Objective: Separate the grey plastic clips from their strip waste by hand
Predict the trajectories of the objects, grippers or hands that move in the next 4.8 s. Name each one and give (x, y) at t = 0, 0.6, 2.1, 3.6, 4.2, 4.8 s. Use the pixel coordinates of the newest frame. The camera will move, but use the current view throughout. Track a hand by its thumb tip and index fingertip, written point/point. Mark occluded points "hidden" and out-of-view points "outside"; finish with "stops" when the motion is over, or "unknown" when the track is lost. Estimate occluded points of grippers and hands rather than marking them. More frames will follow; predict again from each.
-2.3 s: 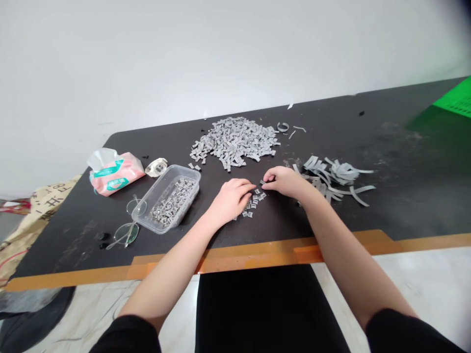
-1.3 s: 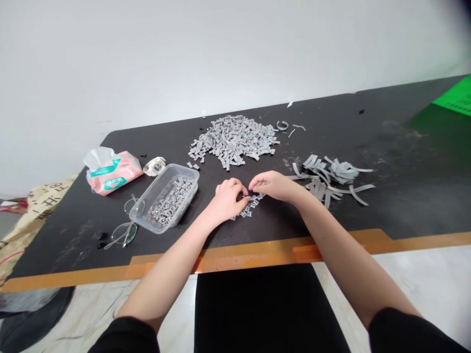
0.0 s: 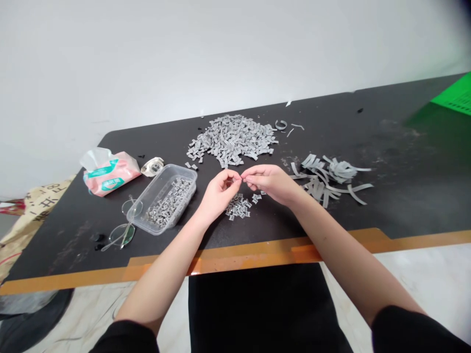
left hand: (240, 180)/(239, 181) (251, 219)/(253, 205) (238, 184)/(238, 190) (243, 181)/(243, 178) (241, 180)/(239, 176) (244, 186)/(242, 183)
right hand: (244, 181)/(241, 178) (251, 175)/(249, 173) (245, 187)/(243, 183) (244, 182)/(244, 173) (243, 178)/(244, 173) (242, 181)/(245, 178)

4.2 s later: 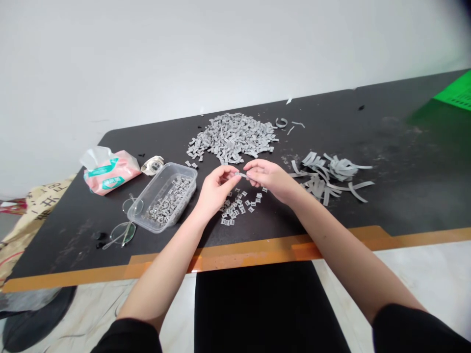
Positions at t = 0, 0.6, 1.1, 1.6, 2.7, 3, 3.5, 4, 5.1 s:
left hand: (242, 178)/(239, 175) (244, 184)/(243, 181) (245, 181)/(243, 176) (248, 184)/(247, 179) (242, 181)/(242, 178) (242, 176)/(242, 173) (244, 176)/(243, 178) (242, 179)/(240, 182) (245, 178)/(244, 183)
right hand: (244, 176)/(245, 172) (243, 179)/(246, 176) (246, 176)/(243, 176) (242, 186)/(245, 183) (243, 181)/(244, 175) (240, 182)/(244, 175) (241, 178)/(242, 175) (245, 175)/(247, 172) (245, 175)/(244, 179)

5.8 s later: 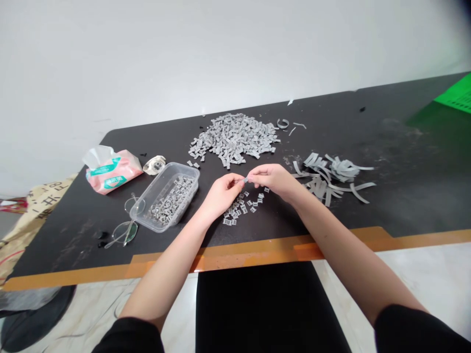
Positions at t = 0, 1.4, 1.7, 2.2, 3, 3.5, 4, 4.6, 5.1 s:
grey fabric strip: (300, 176) hidden (289, 175) (256, 175) (245, 179) (245, 178) (246, 177) (241, 178) (247, 175)
left hand: (245, 183)/(246, 183) (237, 191)/(241, 192) (237, 189)/(243, 188) (245, 181)/(243, 179) (246, 180)/(243, 177) (246, 182)/(245, 178) (245, 184)/(248, 180) (246, 182)/(247, 178) (248, 180)/(247, 176)
right hand: (248, 179)/(247, 181) (284, 176)/(278, 172) (290, 180)/(287, 179) (251, 177)/(254, 174) (244, 181)/(248, 179) (244, 179)/(246, 179) (244, 181)/(249, 177) (247, 177)/(248, 175) (250, 175)/(248, 177)

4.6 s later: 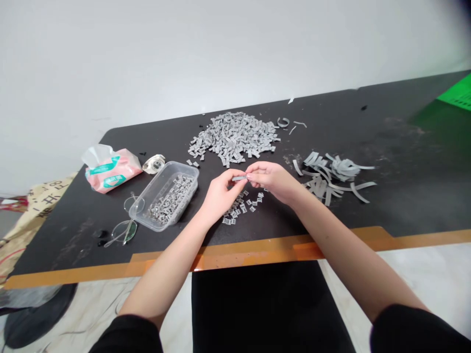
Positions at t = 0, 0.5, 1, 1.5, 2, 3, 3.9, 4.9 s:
left hand: (246, 181)/(246, 178) (248, 179)/(247, 175) (250, 183)/(249, 180) (249, 185)/(249, 183) (246, 184)/(246, 182) (243, 173)/(245, 172) (250, 181)/(250, 180) (241, 176)/(244, 187)

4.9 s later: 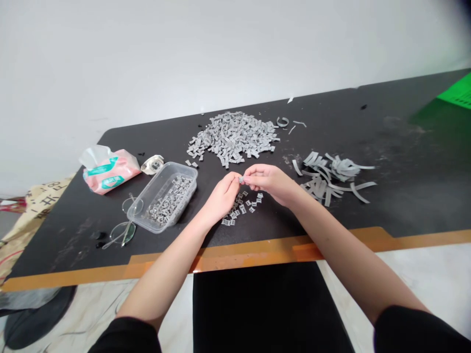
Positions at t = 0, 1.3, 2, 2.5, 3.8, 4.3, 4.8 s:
grey fabric strip: hidden hidden hidden hidden (275, 181) (251, 180) (255, 175)
left hand: (240, 176)/(243, 187) (244, 177)/(242, 186) (244, 184)/(243, 178) (242, 183)/(241, 182) (239, 186)/(242, 190) (249, 187)/(251, 180) (244, 185)/(244, 185)
right hand: (242, 181)/(245, 179) (246, 175)/(245, 178) (245, 179)/(246, 181) (246, 179)/(248, 180) (269, 189)/(268, 190) (247, 184)/(249, 187) (247, 179)/(250, 177)

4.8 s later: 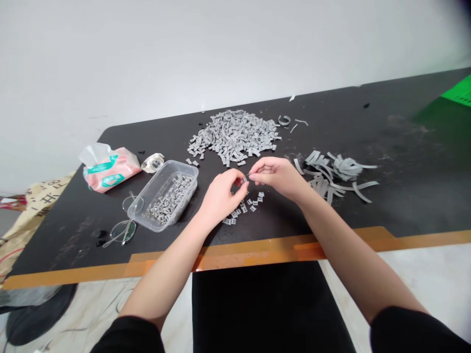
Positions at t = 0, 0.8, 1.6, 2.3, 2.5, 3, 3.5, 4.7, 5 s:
grey fabric strip: (256, 174) (251, 175) (256, 177) (250, 179) (250, 180) (244, 179) (249, 177) (250, 179) (243, 177)
right hand: (249, 178)/(251, 176) (250, 180)/(243, 179) (258, 177)/(253, 181) (250, 182)/(252, 183) (250, 185)/(252, 186) (246, 178)/(250, 177) (246, 176)/(246, 174) (257, 177)/(255, 173) (249, 181)/(251, 178)

